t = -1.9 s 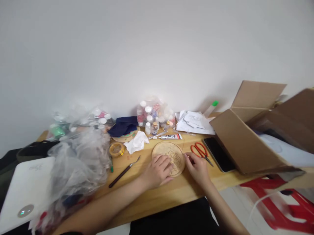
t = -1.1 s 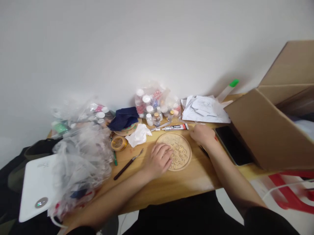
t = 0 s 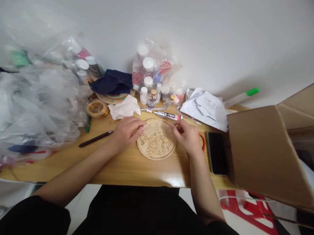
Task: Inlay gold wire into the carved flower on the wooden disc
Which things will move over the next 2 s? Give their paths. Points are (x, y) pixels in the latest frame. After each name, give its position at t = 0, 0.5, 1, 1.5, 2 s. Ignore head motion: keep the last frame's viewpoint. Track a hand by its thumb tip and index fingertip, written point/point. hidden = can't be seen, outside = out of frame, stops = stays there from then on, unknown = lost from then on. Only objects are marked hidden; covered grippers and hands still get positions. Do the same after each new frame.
thin piece of gold wire: (159, 119) (158, 129) (157, 129) (152, 128) (156, 128)
left hand: (144, 128)/(146, 126) (148, 134)/(149, 136) (145, 131)/(150, 130) (144, 129)/(148, 127) (146, 129)/(150, 128)
right hand: (173, 127)/(172, 128) (168, 127)/(167, 127) (169, 132)/(165, 131) (170, 134)/(158, 138) (170, 134)/(165, 133)

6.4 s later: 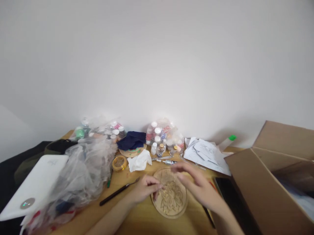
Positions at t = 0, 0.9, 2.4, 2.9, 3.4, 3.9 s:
thin piece of gold wire: hidden (164, 175) (167, 167) (168, 163) (175, 161) hidden
dark-handled palette knife: (118, 192) (118, 192) (118, 192) (118, 192) (123, 186) (127, 181)
left hand: (163, 185)/(163, 195) (158, 178)/(162, 177) (152, 178)/(156, 172) (147, 170)/(148, 167) unknown

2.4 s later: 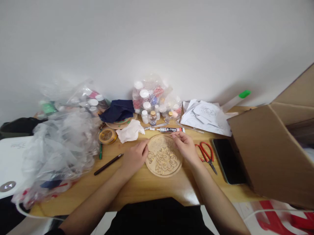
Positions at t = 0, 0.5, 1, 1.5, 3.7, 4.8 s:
B-7000 glue tube: (171, 130) (171, 130) (171, 130) (171, 130) (177, 131) (186, 134)
small white glue cap: (153, 129) hidden hidden hidden hidden (164, 134)
thin piece of gold wire: (161, 135) (161, 132) (169, 128) hidden hidden hidden
dark-handled palette knife: (109, 163) (109, 163) (114, 157) (118, 151) hidden (115, 155)
left hand: (146, 146)/(150, 140) (138, 141)/(140, 137) unknown
right hand: (170, 134)/(170, 137) (172, 134)/(171, 136) (179, 131)/(177, 132) unknown

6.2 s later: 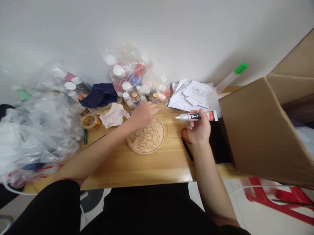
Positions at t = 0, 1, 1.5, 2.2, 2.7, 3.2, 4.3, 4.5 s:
B-7000 glue tube: (197, 117) (170, 145) (164, 145) stops
left hand: (153, 113)/(159, 113) (141, 134)/(145, 129) (142, 133)/(146, 129) stops
right hand: (201, 107)/(191, 114) (177, 139)/(169, 142) (166, 137)/(162, 142) (166, 137)/(161, 141) (163, 137)/(161, 141) stops

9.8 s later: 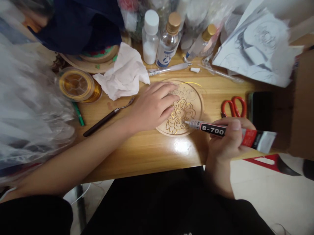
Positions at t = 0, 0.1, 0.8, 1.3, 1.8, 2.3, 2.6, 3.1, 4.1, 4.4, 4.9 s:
B-7000 glue tube: (225, 131) (226, 132) (226, 132) (227, 133) (239, 124) (251, 127) (243, 131) (262, 128) (282, 123) (283, 123) (285, 124)
small white glue cap: (195, 70) (195, 70) (195, 70) (195, 70) (195, 70) (195, 70) (195, 70) (201, 72) (273, 106) (274, 108) (275, 110)
left hand: (172, 106)/(179, 102) (172, 107)/(179, 102) (172, 107)/(178, 101) (172, 107)/(179, 101) (173, 106)/(179, 100) (174, 97)/(184, 90) (205, 68)/(199, 70) (209, 72)/(201, 73) outside/(311, 109) outside/(311, 111) outside/(313, 114)
right hand: (233, 120)/(213, 126) (235, 121)/(215, 127) (236, 121)/(214, 126) (235, 121)/(215, 127) (265, 110)/(241, 118) (275, 108)/(245, 118) (260, 110)/(237, 122) (280, 111)/(261, 120) (313, 114)/(274, 115) outside/(275, 115) outside/(279, 116)

